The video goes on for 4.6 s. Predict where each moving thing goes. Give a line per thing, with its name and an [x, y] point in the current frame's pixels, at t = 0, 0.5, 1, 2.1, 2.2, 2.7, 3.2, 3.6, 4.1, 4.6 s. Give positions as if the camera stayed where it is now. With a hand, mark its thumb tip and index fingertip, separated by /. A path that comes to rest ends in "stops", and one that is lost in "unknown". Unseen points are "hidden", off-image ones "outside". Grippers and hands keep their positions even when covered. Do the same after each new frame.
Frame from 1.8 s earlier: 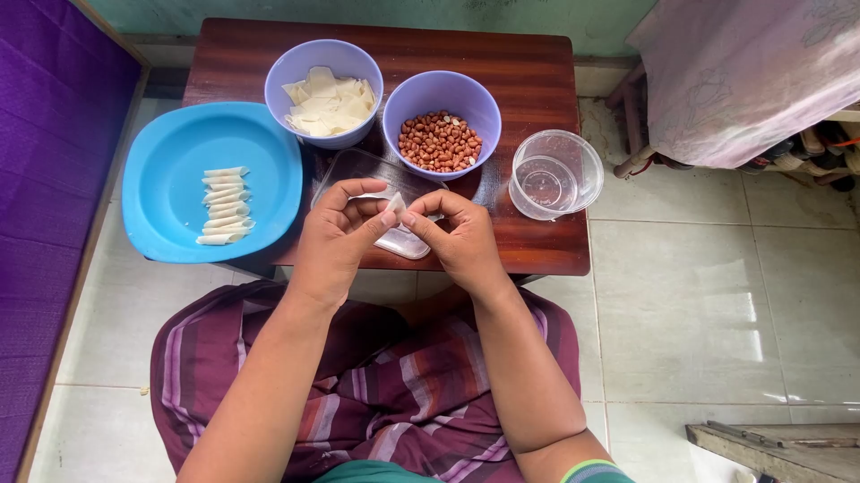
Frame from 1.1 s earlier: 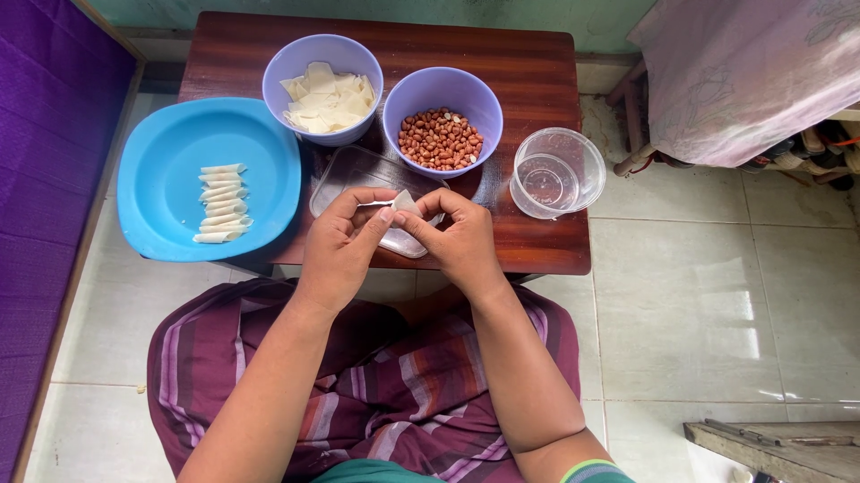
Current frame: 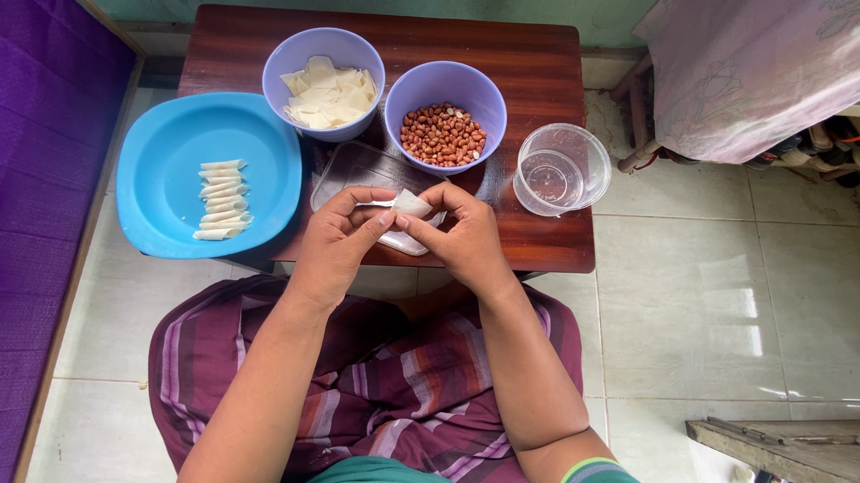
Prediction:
left hand: [390, 214]/[393, 192] [394, 219]/[395, 193] [397, 222]/[396, 192] [402, 221]/[386, 191] [405, 222]/[387, 190] [404, 226]/[389, 193] [404, 220]/[395, 186] [412, 222]/[401, 185] [422, 231]/[407, 190] [425, 228]/[418, 196]
right hand: [396, 225]/[411, 218] [397, 222]/[411, 218] [397, 226]/[411, 219] [404, 219]/[408, 227] [403, 220]/[407, 228] [405, 220]/[406, 227] [409, 218]/[411, 226] [416, 217]/[416, 223] [419, 218]/[416, 223] [414, 223]/[422, 225]

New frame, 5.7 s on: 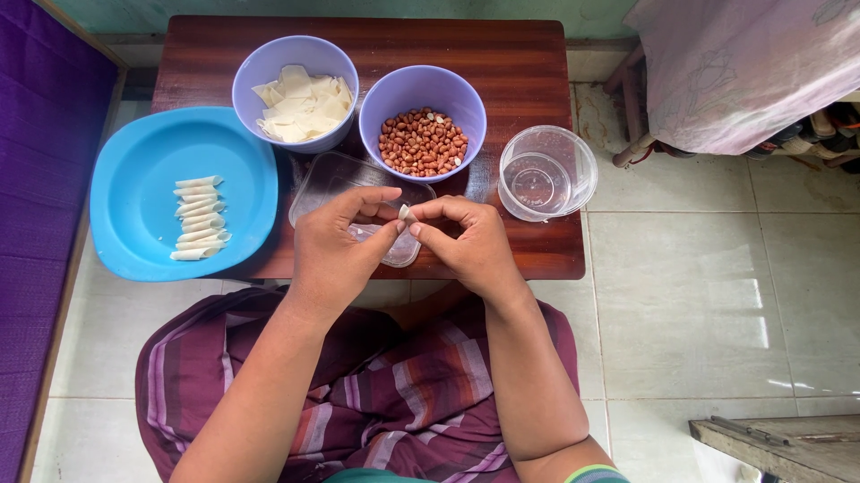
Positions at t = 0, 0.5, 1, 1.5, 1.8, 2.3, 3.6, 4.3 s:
small white pastry wrapper: [406, 215] [403, 213] [404, 211] [397, 213] [392, 214] [388, 211] [310, 236] [222, 177]
left hand: [403, 229]/[401, 195] [403, 229]/[399, 192] [412, 226]/[397, 196] [413, 229]/[392, 195] [415, 229]/[391, 195] [416, 225]/[402, 202] [343, 236]/[323, 208] [197, 191]/[195, 157]
right hand: [410, 232]/[406, 223] [410, 224]/[403, 216] [413, 222]/[413, 217] [413, 230]/[407, 220] [409, 235]/[401, 218] [407, 237]/[396, 216] [323, 242]/[321, 217] [251, 191]/[248, 174]

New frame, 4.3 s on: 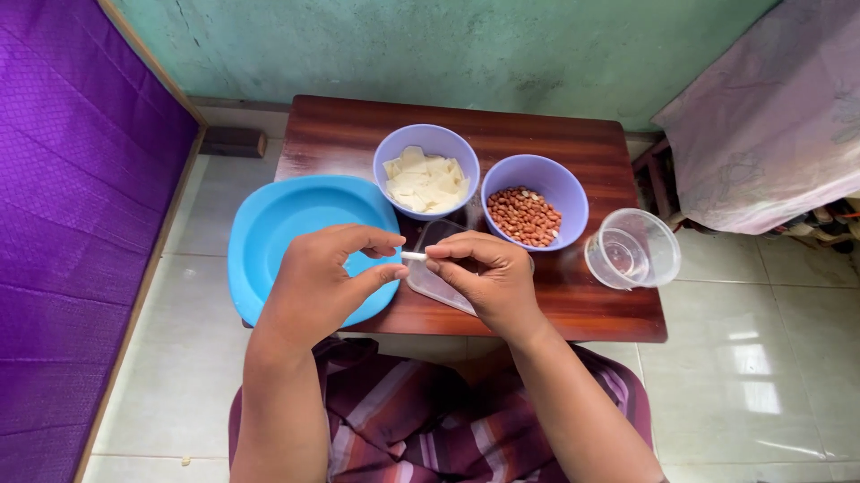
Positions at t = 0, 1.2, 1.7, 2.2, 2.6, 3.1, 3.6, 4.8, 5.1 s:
small white pastry wrapper: [414, 256] [300, 228] [305, 237] [306, 236] [311, 238] [311, 242] stops
left hand: [398, 268]/[404, 241] [278, 243]/[282, 214] [284, 248]/[289, 225] [288, 243]/[299, 234] [283, 247]/[302, 241] stops
right hand: [427, 267]/[430, 254] [322, 233]/[308, 225] [327, 233]/[310, 230] [338, 239]/[318, 234] [334, 242]/[318, 234] [335, 243]/[319, 238] [333, 239]/[318, 235] [320, 237]/[303, 219] [321, 239]/[304, 220]

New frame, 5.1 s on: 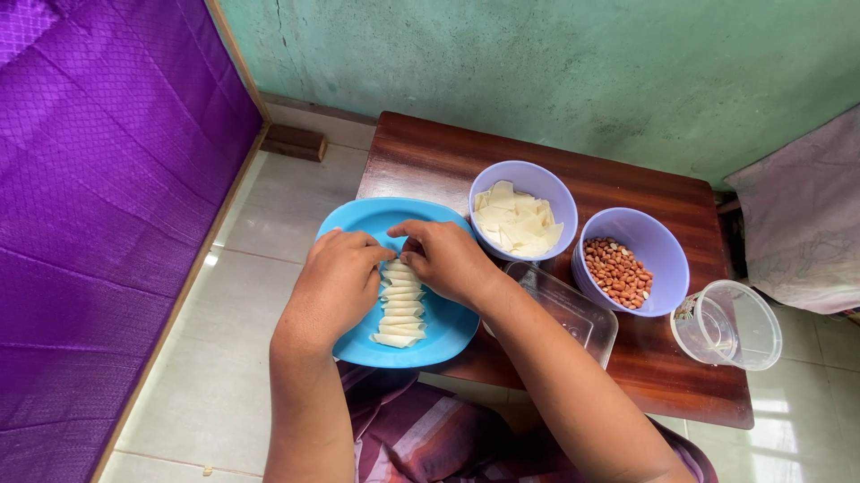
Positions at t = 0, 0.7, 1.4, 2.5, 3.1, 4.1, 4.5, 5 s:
left hand: [370, 262]/[387, 258] [377, 269]/[391, 261] [375, 270]/[391, 261] [375, 266]/[393, 260] [397, 273]/[398, 256] [557, 393]/[576, 314] [609, 380]/[636, 301] [553, 303]/[561, 241]
right hand: [409, 256]/[392, 232] [417, 257]/[401, 237] [420, 256]/[402, 242] [421, 265]/[406, 250] [419, 268]/[407, 251] [575, 388]/[578, 342] [683, 367]/[692, 329] [668, 313]/[667, 285]

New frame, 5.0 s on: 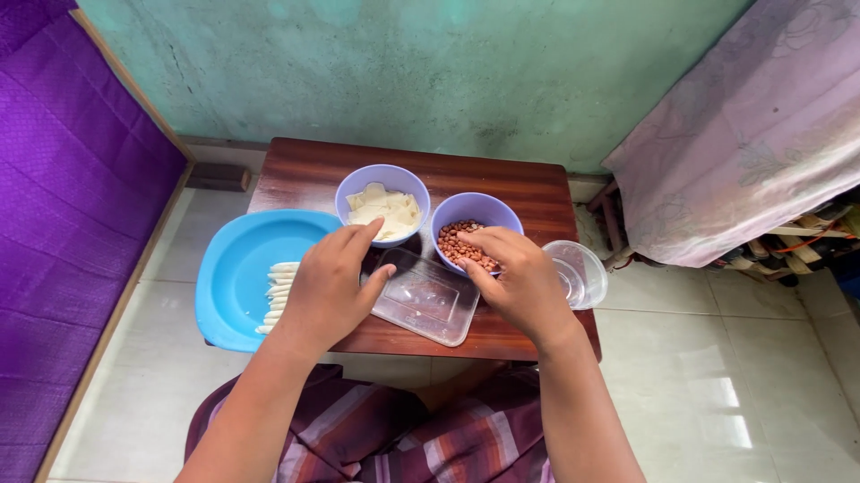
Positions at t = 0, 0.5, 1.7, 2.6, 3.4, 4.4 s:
small white pastry wrapper: hidden hidden [387, 224] [403, 209] [388, 206] [424, 247]
left hand: [390, 270]/[384, 219] [363, 223]/[362, 217] [371, 231]/[376, 223] [378, 226]/[381, 227] [377, 214]/[383, 197] [403, 245]/[417, 234]
right hand: [463, 262]/[456, 239] [404, 223]/[398, 212] [407, 221]/[401, 219] [414, 205]/[408, 199] [394, 217]/[392, 193] [440, 252]/[444, 241]

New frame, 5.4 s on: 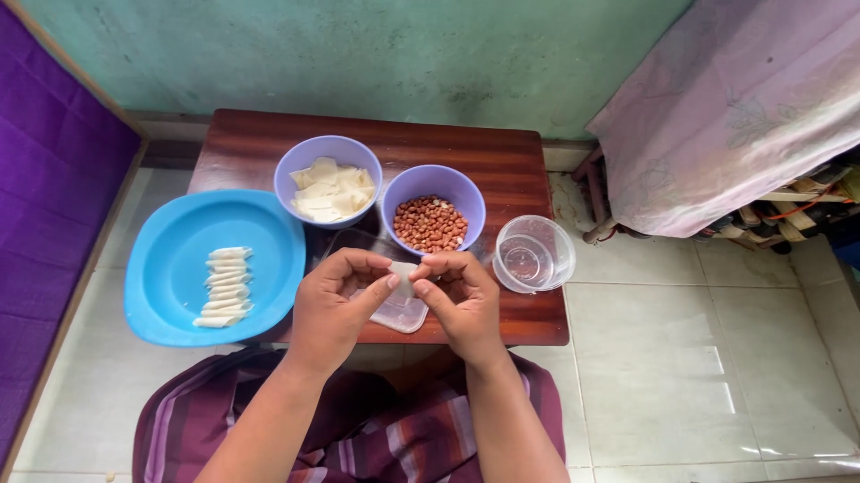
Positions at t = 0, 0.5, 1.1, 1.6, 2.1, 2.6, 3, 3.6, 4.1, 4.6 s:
small white pastry wrapper: [403, 276] [408, 252] [399, 266] [422, 274] [427, 269] [429, 274] [430, 273] [421, 271] [417, 271] [415, 276]
left hand: [395, 283]/[390, 267] [401, 272]/[392, 234] [389, 278]/[380, 250] [418, 282]/[412, 254] [416, 279]/[416, 259] [421, 283]/[413, 256] [429, 287]/[412, 244] [420, 284]/[399, 244] [410, 281]/[396, 251] [397, 273]/[393, 254]
right hand: [416, 282]/[425, 260] [416, 268]/[423, 244] [404, 279]/[414, 238] [428, 280]/[440, 260] [430, 284]/[440, 267] [429, 285]/[456, 234] [433, 282]/[461, 232] [425, 285]/[454, 225] [424, 282]/[443, 242] [421, 283]/[439, 242]

